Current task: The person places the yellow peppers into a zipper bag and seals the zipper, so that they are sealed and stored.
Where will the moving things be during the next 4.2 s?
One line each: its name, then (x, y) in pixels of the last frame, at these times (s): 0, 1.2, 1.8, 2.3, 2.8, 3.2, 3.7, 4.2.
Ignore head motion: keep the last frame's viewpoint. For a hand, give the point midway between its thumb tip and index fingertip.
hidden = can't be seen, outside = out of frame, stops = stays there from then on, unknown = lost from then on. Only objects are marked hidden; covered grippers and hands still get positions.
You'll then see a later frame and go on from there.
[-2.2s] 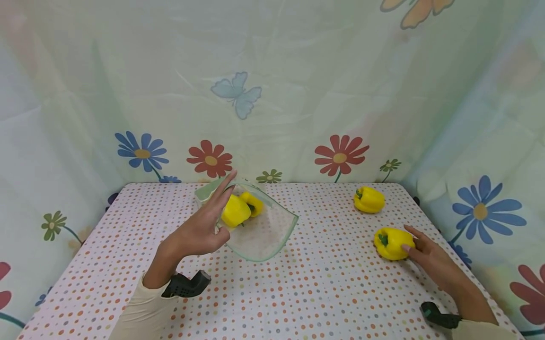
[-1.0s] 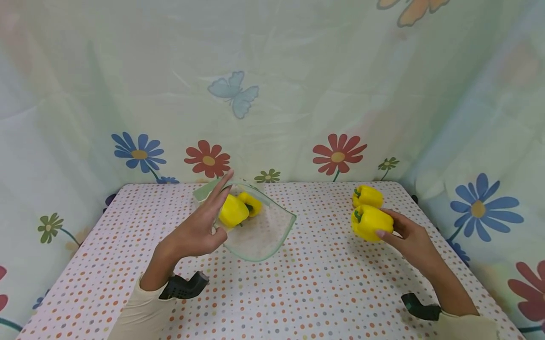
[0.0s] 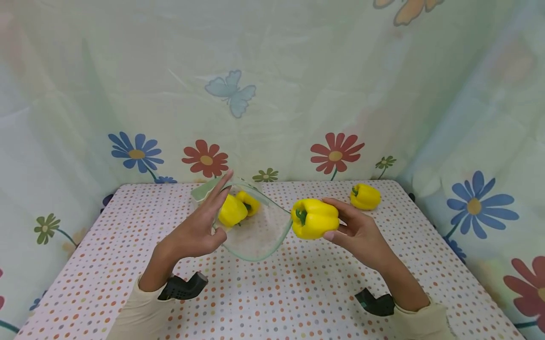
yellow bell pepper: (315, 218) (265, 229) (264, 229) (264, 227) (253, 226) stops
left hand: (240, 203) (242, 204) (246, 208) stops
right hand: (336, 217) (285, 226) (278, 224) (277, 224) (283, 223) (284, 218) (308, 216) (341, 198)

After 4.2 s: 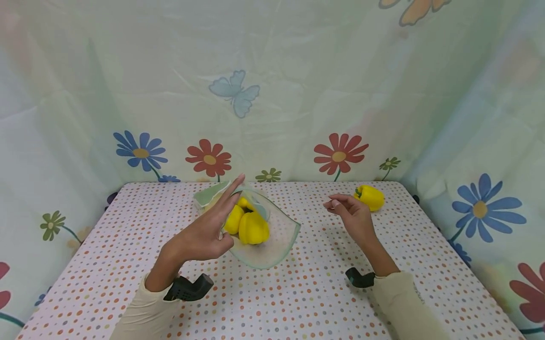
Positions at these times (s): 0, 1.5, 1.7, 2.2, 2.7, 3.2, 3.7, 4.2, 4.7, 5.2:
yellow bell pepper: (370, 198) (368, 198) (367, 198) (366, 200) (354, 205) (341, 206) (325, 211) (303, 225) (277, 232) (266, 229)
right hand: (344, 199) (388, 193) (386, 195) (384, 196) (371, 200) (359, 204) (344, 211) (323, 224) (293, 230) (282, 227)

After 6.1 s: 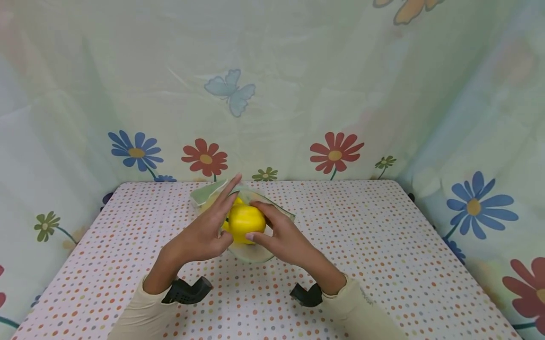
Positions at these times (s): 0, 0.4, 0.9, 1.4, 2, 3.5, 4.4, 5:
yellow bell pepper: (246, 224) (241, 224) (239, 224) (232, 223) (228, 222) stops
left hand: (248, 210) (248, 210) (248, 208) (246, 206) (243, 205) (238, 203) stops
right hand: (260, 220) (254, 221) (250, 221) (242, 223) (248, 223) (292, 226) (286, 232) (285, 237)

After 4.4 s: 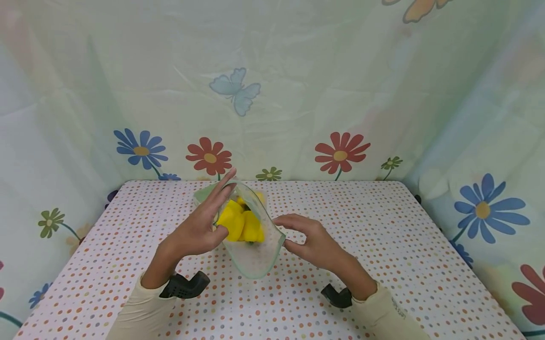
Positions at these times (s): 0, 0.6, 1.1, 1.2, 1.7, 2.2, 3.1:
clear zipper bag with green seal: (247, 228) (247, 228) (246, 228) (246, 228) (248, 224) (257, 220) (275, 223)
yellow bell pepper: (252, 228) (252, 228) (252, 228) (252, 228) (259, 224) (270, 217) (307, 244)
yellow bell pepper: (231, 221) (231, 221) (231, 221) (231, 221) (231, 225) (237, 227) (243, 247)
left hand: (243, 202) (243, 202) (243, 202) (243, 203) (238, 204) (225, 201) (228, 159)
right hand: (290, 233) (290, 238) (293, 242) (295, 239) (310, 222) (338, 209) (366, 160)

